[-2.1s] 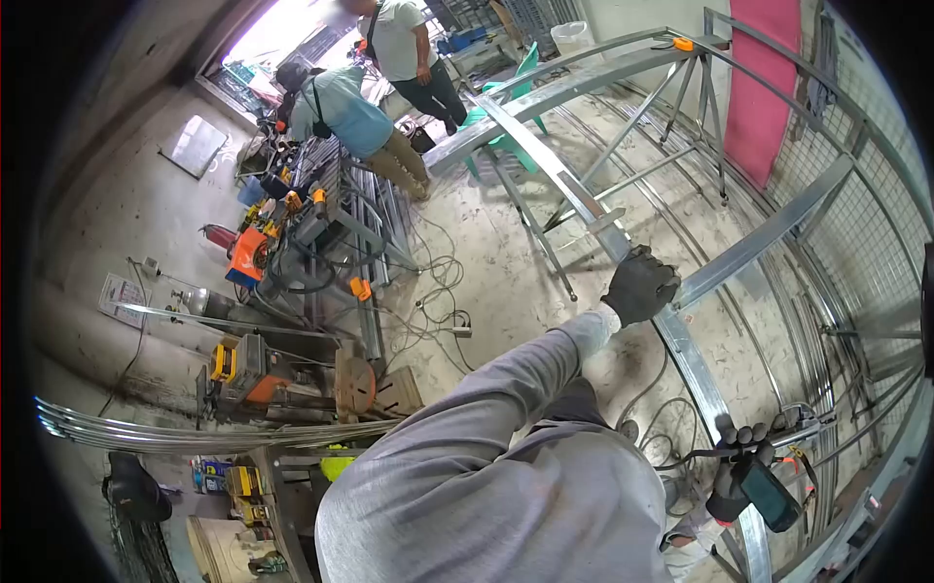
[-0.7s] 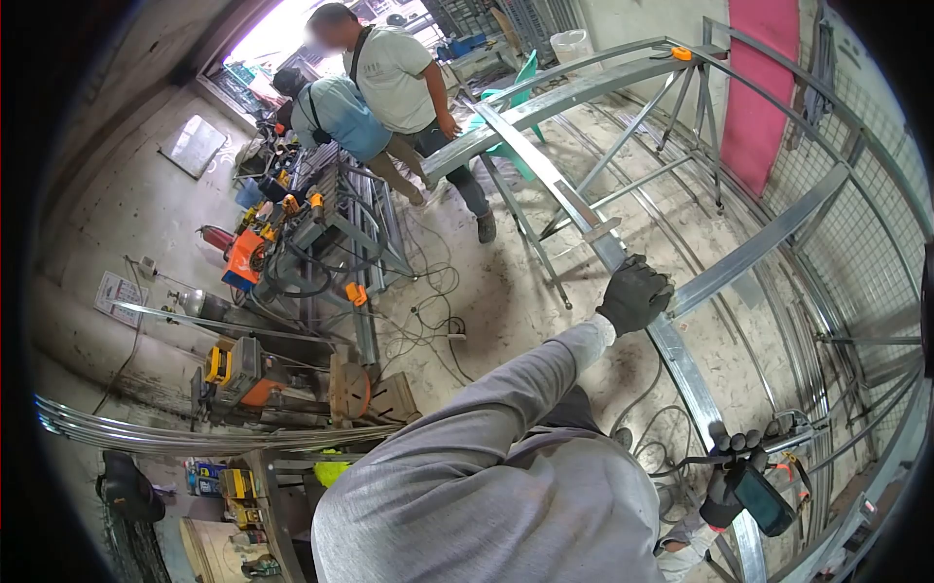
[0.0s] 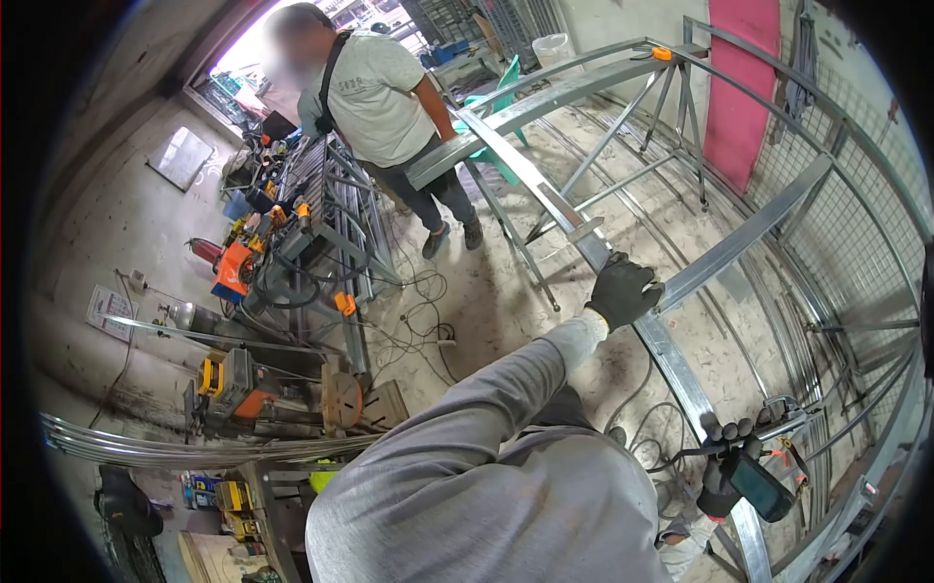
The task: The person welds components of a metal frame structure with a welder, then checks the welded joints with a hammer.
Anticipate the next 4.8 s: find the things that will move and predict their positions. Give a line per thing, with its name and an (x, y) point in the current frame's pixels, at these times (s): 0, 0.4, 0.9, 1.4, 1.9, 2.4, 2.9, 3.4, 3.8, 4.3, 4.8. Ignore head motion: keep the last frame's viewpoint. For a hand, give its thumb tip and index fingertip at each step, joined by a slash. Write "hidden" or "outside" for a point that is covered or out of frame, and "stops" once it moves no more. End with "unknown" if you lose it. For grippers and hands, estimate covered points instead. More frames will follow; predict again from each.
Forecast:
black welding electrode holder: (771, 429) (772, 429) (773, 429) (747, 376) (685, 348) (668, 344) (676, 366) (643, 340) (626, 337) (571, 312) (579, 313)
welding goggles with yellow patterned strap: (757, 485) (757, 485) (757, 485) (721, 439) (670, 436) (681, 440) (675, 428) (665, 425) (713, 424) (785, 449) (782, 455)
left hand: (659, 289)/(653, 283) (657, 282)/(650, 272) (643, 284)/(649, 257) (700, 383)/(705, 367) (684, 386)/(690, 396) (669, 370)/(680, 373) (658, 415)/(673, 384) (645, 384)/(645, 373) (631, 368)/(638, 361) (580, 366)/(578, 354) (576, 374)/(578, 366)
right hand: (756, 439)/(744, 431) (760, 439)/(747, 432) (761, 441)/(748, 433) (700, 423)/(701, 412) (682, 430)/(685, 404) (741, 418)/(732, 395) (728, 415)/(712, 409) (698, 446)/(706, 420) (751, 442)/(753, 420) (781, 485)/(791, 480) (779, 480)/(793, 476)

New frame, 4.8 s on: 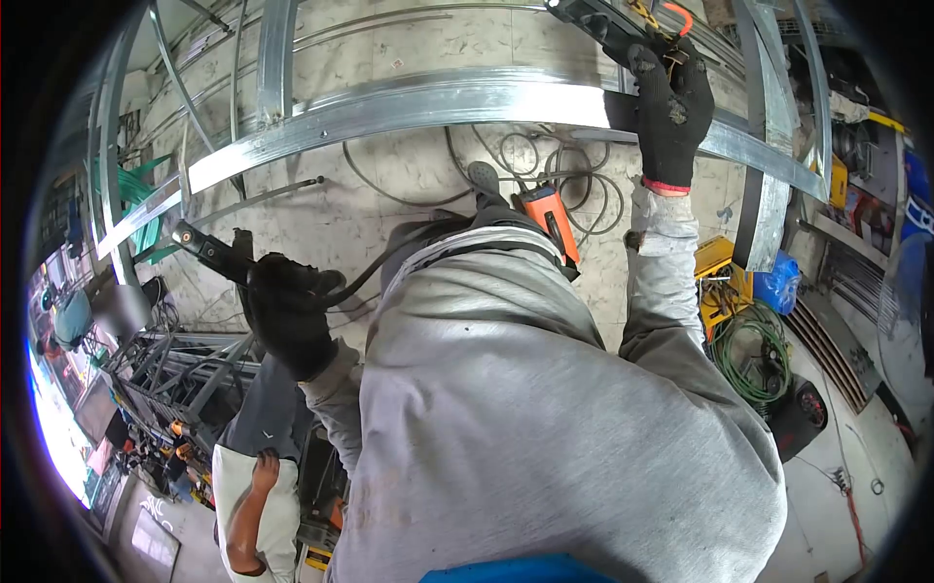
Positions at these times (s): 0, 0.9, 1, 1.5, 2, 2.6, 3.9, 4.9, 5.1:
black welding electrode holder: (220, 257) (224, 314) (226, 329) (246, 348) (246, 271) (271, 246) (292, 249) (297, 242) (302, 235)
welding goggles with yellow patterned strap: (606, 25) (577, 40) (576, 44) outside hidden hidden hidden hidden hidden
left hand: (298, 271)/(287, 268) (248, 331)/(255, 316) (254, 344)/(261, 327) (281, 361)/(277, 346) (281, 277)/(277, 268) (294, 264)/(314, 245) (316, 280)/(340, 245) (309, 277)/(350, 239) (319, 260)/(360, 238)
right hand: (642, 52)/(655, 33) (608, 47)/(625, 37) (605, 47)/(625, 38) (641, 11)/outside unknown

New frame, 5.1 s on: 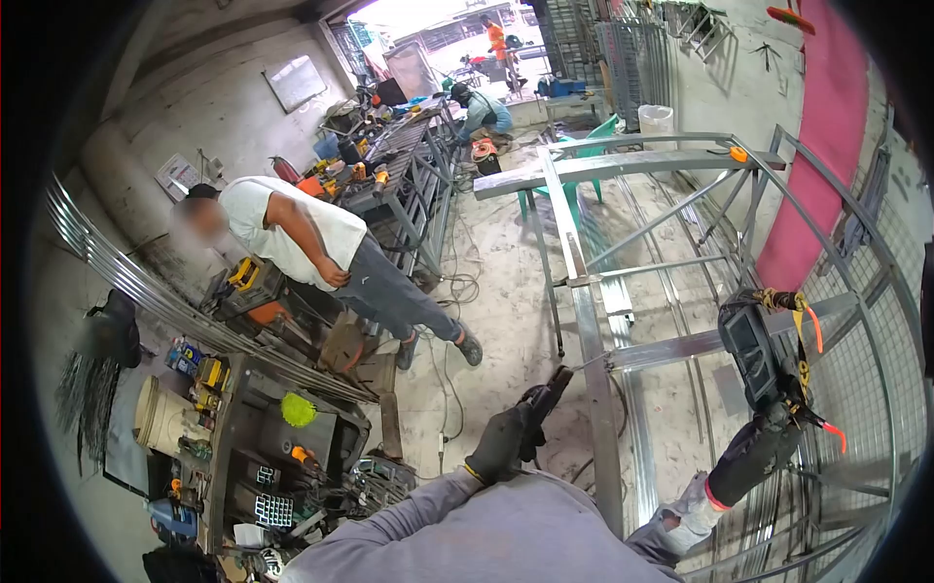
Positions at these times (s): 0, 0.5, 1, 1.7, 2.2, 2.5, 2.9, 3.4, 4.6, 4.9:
welding goggles with yellow patterned strap: (753, 351) (749, 349) (719, 348) (677, 351) (673, 347) (666, 350) (690, 342) (663, 354) (625, 384) (646, 365)
left hand: (531, 411)/(537, 431) (534, 422)/(539, 429) (538, 422)/(538, 423) (542, 419)/(536, 411) (542, 420)/(537, 412) (550, 420)/(540, 423) (546, 419)/(540, 414) (550, 419)/(542, 417) (546, 417)/(539, 414) (549, 418)/(538, 409)
right hand: (762, 416)/(792, 398) (774, 404)/(786, 390) (759, 395)/(771, 386) (714, 384)/(723, 380) (707, 389)/(720, 381) (715, 387)/(715, 378) (728, 378)/(737, 371) (703, 383)/(710, 374) (681, 401)/(689, 371) (691, 393)/(697, 376)

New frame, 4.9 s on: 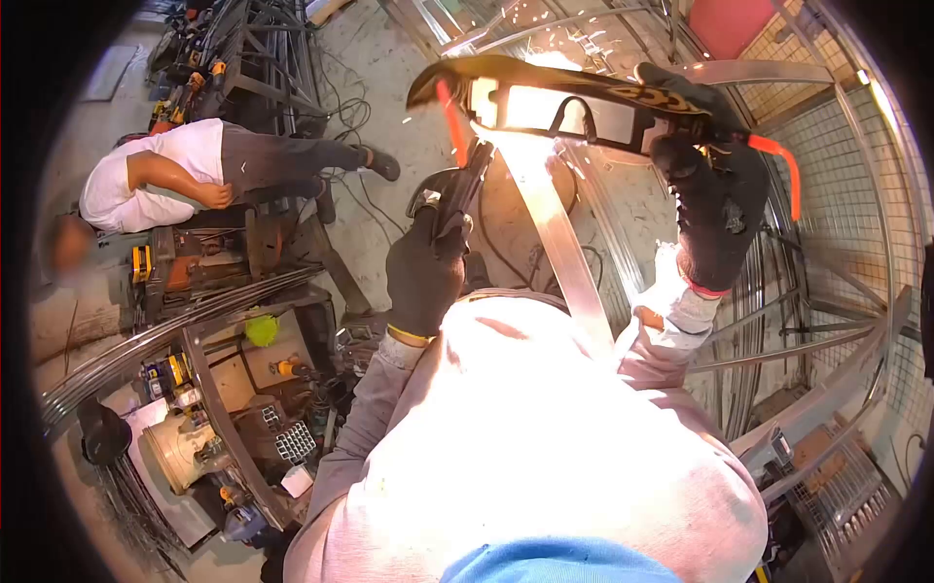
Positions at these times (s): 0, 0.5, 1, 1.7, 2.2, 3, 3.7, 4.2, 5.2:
black welding electrode holder: (460, 189) (466, 191) (462, 197) (439, 207) (437, 209) (442, 208) (442, 209) (439, 204) (433, 214)
welding goggles with yellow patterned strap: (572, 114) (615, 73) (672, 77) (702, 71) (691, 78) (680, 81) (672, 81) (698, 69) (685, 82)
left hand: (462, 223)/(445, 216) (458, 227)/(449, 219) (466, 229)/(447, 204) (446, 239)/(429, 227) (447, 235)/(440, 236) (449, 233)/(444, 235) (447, 238)/(443, 241) (446, 236)/(435, 222) (453, 241)/(441, 236)
right hand: (665, 150)/(665, 123) (699, 129)/(706, 113) (739, 154)/(735, 123) (748, 152)/(761, 140) (748, 161)/(760, 138) (762, 152)/(747, 125) (751, 157)/(743, 139) (720, 139)/(734, 108) (731, 160)/(757, 137)

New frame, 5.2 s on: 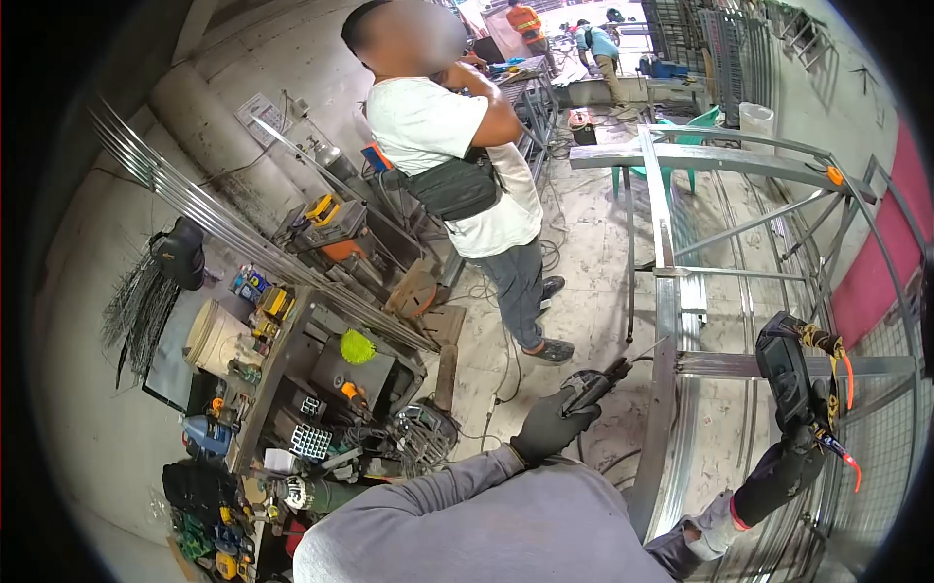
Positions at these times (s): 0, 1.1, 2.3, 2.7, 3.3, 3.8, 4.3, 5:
left hand: (598, 413)/(589, 405) (597, 408)/(587, 408) (596, 410)/(591, 397) (595, 412)/(584, 398) (566, 404)/(568, 383) (572, 401)/(582, 401) (593, 411)/(588, 400) (570, 403)/(568, 391)
right hand: (790, 435)/(810, 422) (814, 433)/(811, 410) (793, 441)/(810, 423) (811, 434)/(819, 411) (809, 434)/(808, 413) (804, 434)/(804, 420) (813, 432)/(816, 405) (813, 430)/(819, 402)

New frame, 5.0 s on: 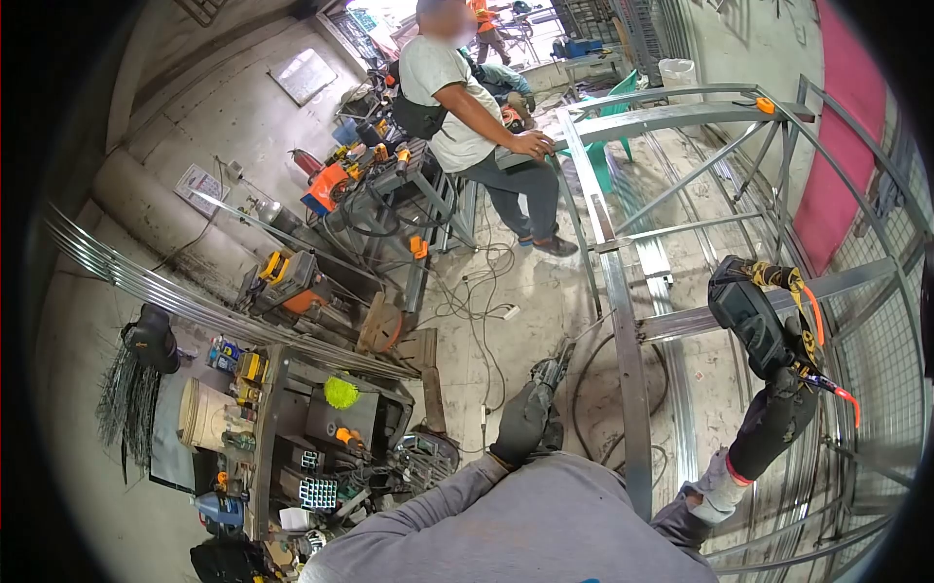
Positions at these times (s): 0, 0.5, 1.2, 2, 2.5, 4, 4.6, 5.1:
left hand: (541, 400)/(537, 388) (535, 393)/(549, 401) (566, 407)/(561, 400) (563, 407)/(555, 397) stops
right hand: (792, 369)/(793, 338) (789, 369)/(792, 340) (785, 369)/(792, 341) (791, 368)/(793, 343) (791, 366)/(786, 348) (778, 372)/(795, 351) stops

